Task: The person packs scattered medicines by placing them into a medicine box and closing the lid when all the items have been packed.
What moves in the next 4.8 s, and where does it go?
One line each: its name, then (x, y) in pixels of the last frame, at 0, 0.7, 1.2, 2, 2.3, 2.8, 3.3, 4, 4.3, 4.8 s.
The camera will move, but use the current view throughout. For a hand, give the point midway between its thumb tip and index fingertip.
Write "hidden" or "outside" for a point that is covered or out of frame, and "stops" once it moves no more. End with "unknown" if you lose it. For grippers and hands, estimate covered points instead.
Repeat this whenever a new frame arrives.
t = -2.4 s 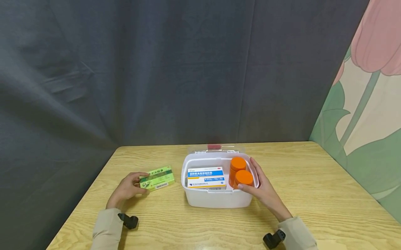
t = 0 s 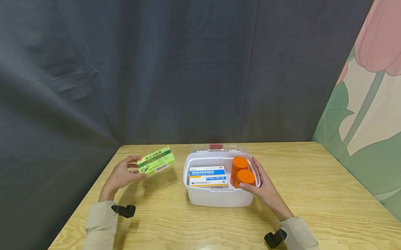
green medicine carton: (156, 161) (159, 158) (162, 157) (171, 157) (174, 156) (180, 156) (186, 158) (189, 158) (192, 158) (197, 161)
left hand: (149, 166) (151, 164) (153, 162) (162, 162) (165, 162) (171, 161) (177, 162) (179, 162) (183, 162) (188, 163)

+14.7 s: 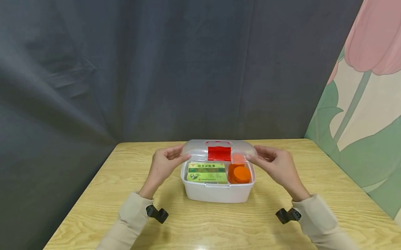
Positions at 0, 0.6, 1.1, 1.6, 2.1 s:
clear medicine box lid with red latch and handle: (219, 149) (218, 159) stops
left hand: (191, 151) (192, 163) (192, 165) (193, 166) (205, 155)
right hand: (255, 153) (256, 165) (254, 168) (254, 168) (248, 159)

